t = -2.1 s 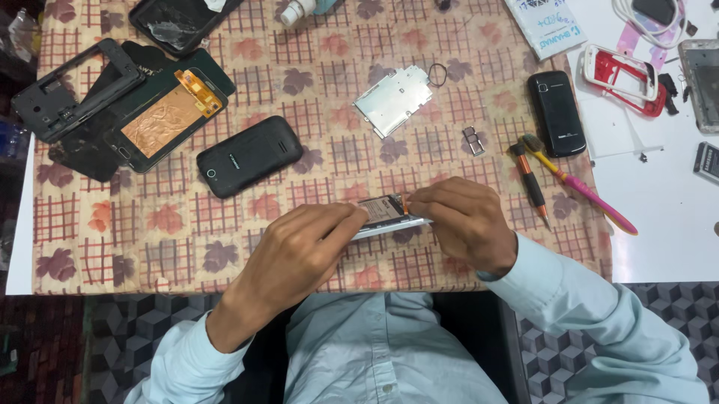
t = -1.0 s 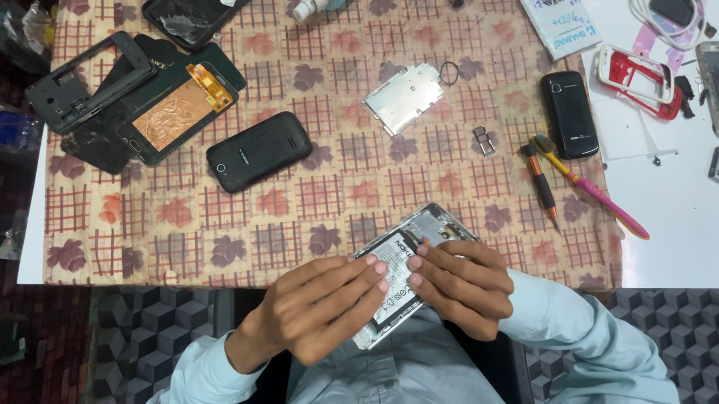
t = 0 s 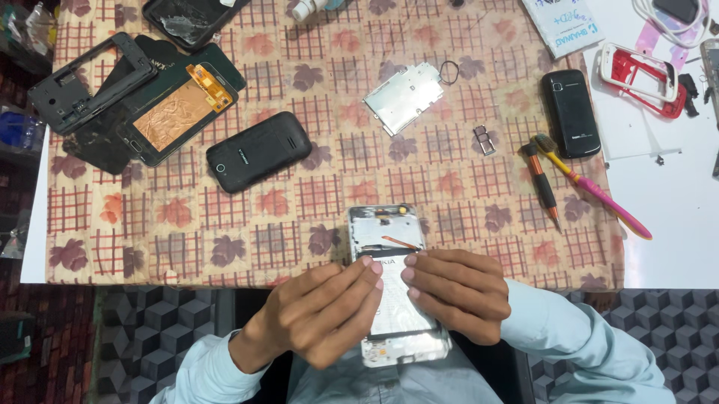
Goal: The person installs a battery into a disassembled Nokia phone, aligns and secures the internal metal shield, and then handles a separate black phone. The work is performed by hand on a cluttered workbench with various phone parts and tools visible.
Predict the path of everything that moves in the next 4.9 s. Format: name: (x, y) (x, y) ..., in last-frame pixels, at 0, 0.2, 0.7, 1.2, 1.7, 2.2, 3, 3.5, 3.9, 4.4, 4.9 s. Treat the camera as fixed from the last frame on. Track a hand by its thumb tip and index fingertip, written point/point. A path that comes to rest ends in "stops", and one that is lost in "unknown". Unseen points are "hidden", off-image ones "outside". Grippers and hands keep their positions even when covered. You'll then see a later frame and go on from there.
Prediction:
opened silver Nokia phone with battery: (394, 285) (386, 266) (398, 242) (406, 234) (406, 233) (403, 229) (404, 227) stops
left hand: (371, 288)/(374, 281) (368, 280)/(368, 271) (382, 271)/(388, 252) (394, 267)/(401, 247) (379, 277)/(373, 234) (371, 272)/(369, 218) (355, 271)/(350, 239) (347, 264)/(351, 254) stops
right hand: (416, 299)/(414, 286) (415, 305)/(411, 292) (433, 280)/(432, 270) (423, 286)/(426, 236) (434, 276)/(423, 228) (450, 264)/(419, 220) (451, 262)/(447, 239) (450, 258)/(444, 234) (454, 259)/(442, 231) (454, 262)/(444, 236) (445, 267)/(442, 234)

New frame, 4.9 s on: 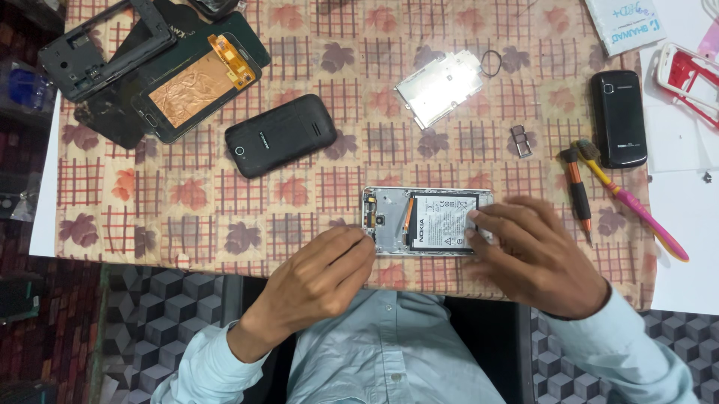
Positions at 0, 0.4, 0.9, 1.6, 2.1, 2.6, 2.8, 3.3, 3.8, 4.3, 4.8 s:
left hand: (361, 260)/(366, 250) (360, 259)/(366, 249) (357, 256)/(366, 244) (371, 260)/(384, 241) (377, 261)/(387, 238) (377, 261)/(391, 238) (383, 262)/(391, 243) (401, 267)/(414, 219) (407, 266)/(402, 197) (369, 245)/(370, 199) (371, 248)/(372, 200)
right hand: (466, 272)/(468, 238) (403, 258)/(383, 207) (406, 256)/(384, 206) (399, 245)/(384, 214) (471, 252)/(468, 199) (483, 254)/(474, 206) (482, 256)/(476, 208) (479, 256)/(474, 207) stops

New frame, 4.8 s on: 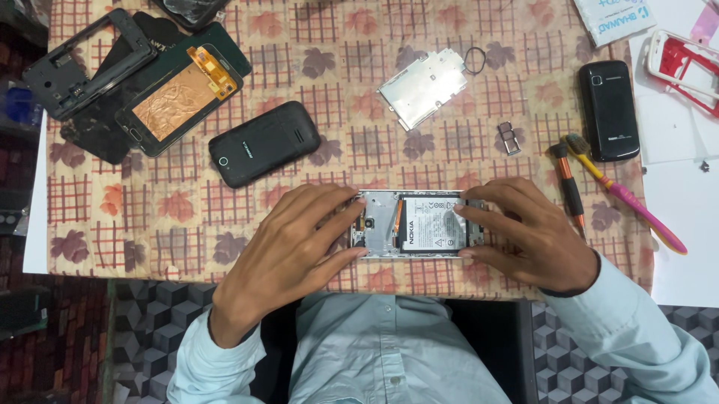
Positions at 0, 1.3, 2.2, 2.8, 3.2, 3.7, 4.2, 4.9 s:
left hand: (359, 253)/(358, 205) (359, 268)/(375, 211) (353, 269)/(366, 194) (350, 268)/(361, 199) (352, 269)/(353, 185) (351, 268)/(348, 198) stops
right hand: (468, 258)/(460, 210) (471, 256)/(461, 218) (414, 276)/(391, 252) (401, 269)/(378, 254) (405, 270)/(378, 252) (406, 268)/(379, 250) stops

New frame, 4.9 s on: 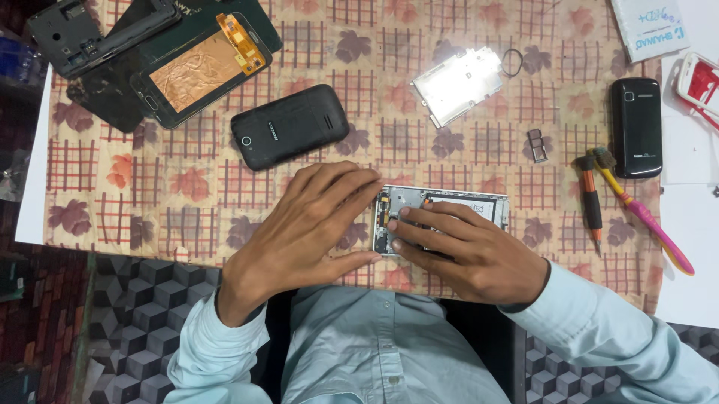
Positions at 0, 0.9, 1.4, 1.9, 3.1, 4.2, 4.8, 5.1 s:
left hand: (374, 262)/(377, 185) (374, 261)/(375, 183) (378, 258)/(378, 198) (376, 256)/(376, 197) (378, 260)/(374, 199) (380, 259)/(373, 201) (377, 259)/(376, 194) (385, 257)/(380, 195)
right hand: (428, 262)/(398, 244) (429, 265)/(403, 246) (429, 261)/(403, 243) (412, 256)/(398, 210) (403, 244)/(392, 196) (403, 244)/(391, 193) (406, 251)/(396, 196) (401, 256)/(397, 194)

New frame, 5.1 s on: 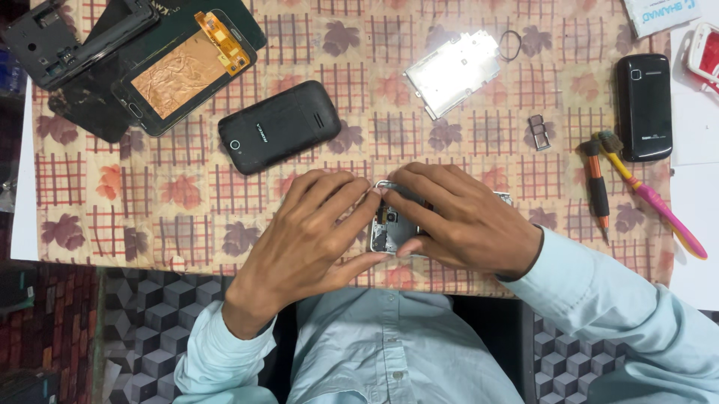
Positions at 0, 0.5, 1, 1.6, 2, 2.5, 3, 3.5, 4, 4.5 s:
left hand: (383, 259)/(374, 196) (390, 255)/(376, 200) (394, 249)/(378, 203) (386, 258)/(382, 201) (386, 258)/(377, 211) (388, 261)/(386, 203) (401, 258)/(388, 200) (404, 255)/(395, 205) stops
right hand: (400, 257)/(392, 193) (397, 254)/(391, 186) (395, 254)/(391, 187) (411, 256)/(399, 201) (410, 248)/(398, 195) (417, 238)/(399, 191) (416, 248)/(405, 196) (440, 242)/(429, 195) (474, 257)/(467, 242) (477, 259)/(463, 242)

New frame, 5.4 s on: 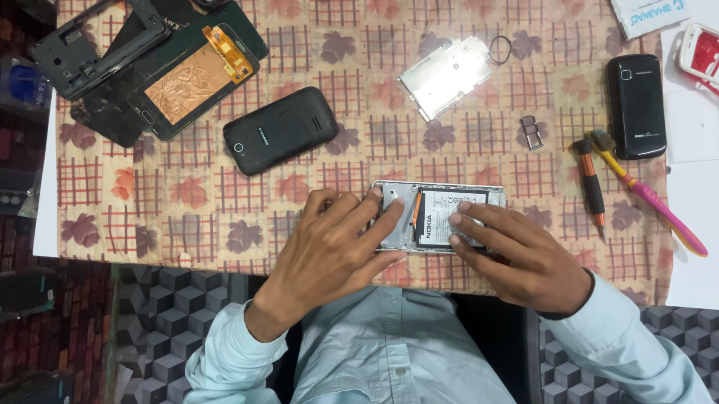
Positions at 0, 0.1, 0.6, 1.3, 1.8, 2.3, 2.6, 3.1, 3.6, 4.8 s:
thin silver metal shield plate: (446, 76) (446, 76) (446, 76) (446, 76) (446, 76) (446, 76) (446, 76) (446, 76) (446, 76) (474, 135)
left hand: (400, 256)/(394, 204) (399, 256)/(395, 200) (400, 257)/(393, 193) (402, 257)/(383, 210) (389, 254)/(383, 223) (376, 254)/(381, 214) (377, 256)/(394, 203) (392, 258)/(393, 208) stops
right hand: (476, 256)/(457, 240) (476, 257)/(456, 239) (480, 258)/(463, 237) (461, 267)/(442, 228) (443, 283)/(427, 265) (416, 271)/(391, 249) (417, 273)/(391, 249) (473, 258)/(461, 235) (478, 210)/(469, 188) (478, 124)/(478, 64)

